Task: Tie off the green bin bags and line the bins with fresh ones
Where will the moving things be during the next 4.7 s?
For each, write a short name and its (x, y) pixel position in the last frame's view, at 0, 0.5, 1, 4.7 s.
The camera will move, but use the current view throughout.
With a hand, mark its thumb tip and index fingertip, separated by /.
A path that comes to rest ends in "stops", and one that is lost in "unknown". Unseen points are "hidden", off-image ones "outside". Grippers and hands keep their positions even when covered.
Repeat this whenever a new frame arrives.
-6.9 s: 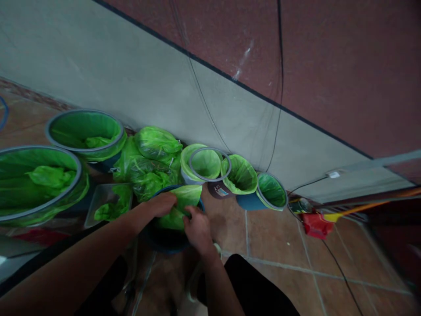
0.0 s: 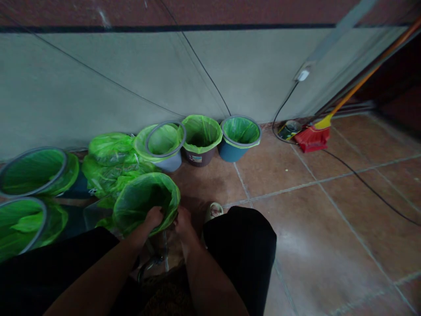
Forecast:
green bin bag: (147, 203) (147, 206) (144, 203) (154, 196)
dark blue round bin: (147, 209) (148, 211) (145, 208) (154, 201)
right hand: (174, 207)/(174, 210) (180, 203)/(180, 203) (175, 199)/(178, 199) unknown

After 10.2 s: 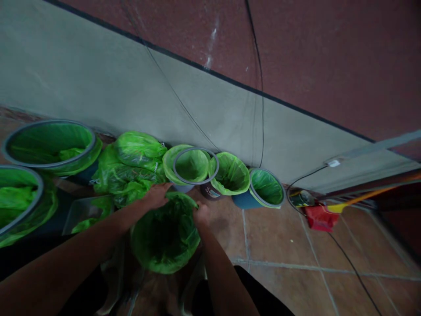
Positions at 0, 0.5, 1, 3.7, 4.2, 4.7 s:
left hand: (166, 199)/(173, 185) (179, 190)/(181, 186) (175, 198)/(177, 197) (173, 191)/(176, 185) (169, 200)/(171, 198) (159, 199)/(157, 184)
right hand: (195, 209)/(194, 208) (207, 212)/(210, 208) unknown

